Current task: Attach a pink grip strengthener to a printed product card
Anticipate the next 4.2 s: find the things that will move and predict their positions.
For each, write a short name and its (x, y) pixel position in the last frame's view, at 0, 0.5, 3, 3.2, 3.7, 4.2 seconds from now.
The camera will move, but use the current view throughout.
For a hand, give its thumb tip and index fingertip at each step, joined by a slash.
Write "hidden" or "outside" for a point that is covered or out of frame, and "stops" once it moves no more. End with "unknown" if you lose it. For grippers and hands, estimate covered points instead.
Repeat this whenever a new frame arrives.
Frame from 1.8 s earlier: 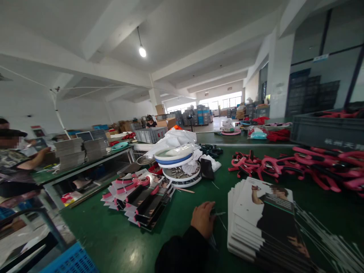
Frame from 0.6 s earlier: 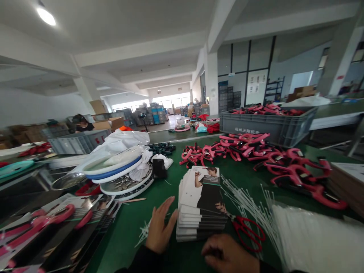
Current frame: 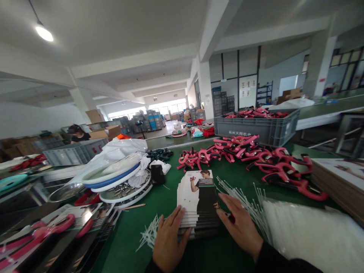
printed product card: (200, 193) (198, 194) (195, 199) (191, 201) (190, 205) (188, 208)
stack of printed cards: (197, 211) (199, 215) (186, 223) stops
pink grip strengthener: (280, 177) (280, 177) (232, 179) (238, 186) (226, 198) (226, 198)
left hand: (186, 229)/(185, 210) (185, 228)/(178, 209) (180, 206)/(177, 208) (173, 209)/(171, 214) (176, 210)/(179, 210) (174, 215)/(175, 205)
right hand: (220, 211)/(218, 196) (212, 227)/(209, 207) (243, 164)/(247, 161) (260, 173)/(258, 173) (227, 185)/(228, 180) (230, 174)/(232, 177)

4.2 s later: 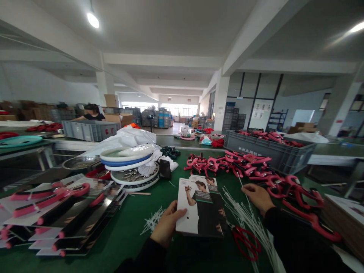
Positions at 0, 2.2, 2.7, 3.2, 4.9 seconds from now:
printed product card: (198, 208) (213, 218) (214, 221) (212, 223) (210, 222)
left hand: (187, 210)/(186, 202) (203, 229)/(202, 213) (200, 220)/(205, 214) (203, 223)/(200, 211) unknown
right hand: (241, 187)/(243, 190) (217, 209)/(220, 225) unknown

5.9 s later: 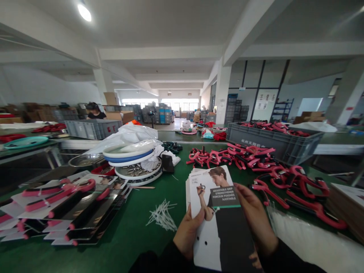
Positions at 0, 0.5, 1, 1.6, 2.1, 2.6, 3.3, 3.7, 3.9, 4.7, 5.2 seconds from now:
printed product card: (219, 215) (218, 215) (214, 213) (199, 208) (196, 206) (203, 203) (199, 205) (201, 202) (201, 200) (203, 195) (200, 196)
white zip tie: hidden (225, 199) (216, 198) hidden hidden (200, 187) (203, 186) (203, 184) (204, 181) (203, 181) (200, 182)
white zip tie: hidden hidden hidden hidden (242, 196) (232, 196) (231, 198) (229, 202) (225, 204) (218, 204) (198, 209)
left hand: (204, 208)/(203, 195) (204, 209)/(201, 193) (202, 204)/(199, 192) (192, 202)/(187, 191) (188, 202)/(184, 192) (195, 214)/(185, 193) (202, 219)/(193, 198) (204, 220)/(194, 196) (206, 217)/(195, 195) (202, 207)/(200, 208) (201, 207)/(202, 210)
right hand: (240, 188)/(235, 184) (219, 210)/(214, 211) (223, 197)/(220, 197) (247, 211)/(247, 212) (245, 196)/(245, 201) (230, 192)/(231, 196) (224, 196)/(227, 200) (221, 201)/(223, 204) (217, 204)/(219, 207) (225, 199)/(225, 202) (218, 222)/(214, 206)

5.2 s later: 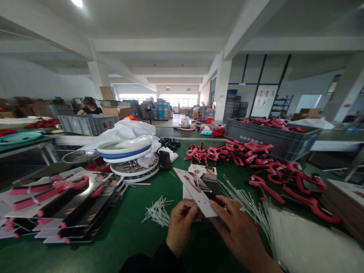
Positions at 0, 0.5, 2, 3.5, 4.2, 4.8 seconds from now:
printed product card: (196, 193) (195, 192) (198, 195) (206, 197) stops
pink grip strengthener: (264, 187) (264, 187) (264, 187) (262, 175) (199, 183) (195, 190)
white zip tie: (197, 179) hidden (193, 181) (205, 182) hidden hidden
white zip tie: (195, 206) (193, 197) (189, 203) (193, 200) (189, 200) (192, 204)
left hand: (198, 205)/(198, 208) (190, 197)/(194, 200) (181, 195)/(179, 198) (192, 207)/(188, 191) (193, 209)/(187, 190) (196, 211)/(180, 183)
right hand: (215, 219)/(211, 203) (212, 219)/(206, 205) (210, 216)/(207, 200) (254, 170)/(255, 170) (200, 181)/(203, 184) (204, 188)/(201, 188)

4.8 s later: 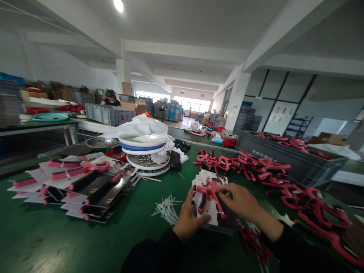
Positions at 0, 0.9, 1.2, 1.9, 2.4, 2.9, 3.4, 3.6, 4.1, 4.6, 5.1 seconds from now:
printed product card: (215, 206) (224, 204) stops
pink grip strengthener: (210, 196) (217, 197) (220, 196) (217, 197) (217, 196) (218, 197) (218, 197) (218, 197) (220, 197) (223, 201) (226, 200)
white zip tie: (204, 209) hidden hidden (211, 215) (211, 215) (211, 215) (211, 215) (211, 215) hidden hidden hidden
left hand: (208, 217)/(192, 187) (212, 184)/(210, 181) unknown

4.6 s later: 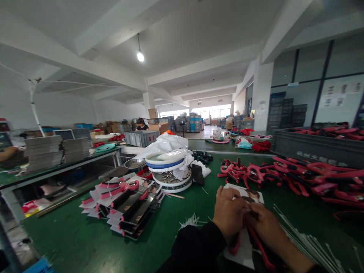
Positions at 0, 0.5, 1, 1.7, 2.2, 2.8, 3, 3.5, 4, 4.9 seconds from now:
pink grip strengthener: (246, 226) (242, 225) (240, 219) (242, 222) (240, 220) (242, 219) (242, 219) (241, 220) (241, 219) (246, 220)
white zip tie: hidden hidden hidden hidden (234, 223) (239, 223) (239, 224) (239, 225) (238, 225) (252, 233)
left hand: (248, 209)/(248, 209) (235, 204)/(234, 196) (232, 229)/(229, 218) (230, 226)/(224, 214) (227, 219)/(232, 216) (232, 225)/(237, 226) (231, 224)/(237, 227) (231, 224)/(238, 227) (235, 226)/(242, 228) (246, 239)/(250, 238)
right hand: (242, 210)/(241, 212) (241, 209)/(241, 214) (240, 210)/(239, 214) (243, 222)/(247, 231) (252, 244)/(251, 245) (245, 226)/(242, 228) (245, 228)/(242, 230) (246, 228)/(242, 232) (242, 229)/(244, 237) (261, 240)/(259, 246)

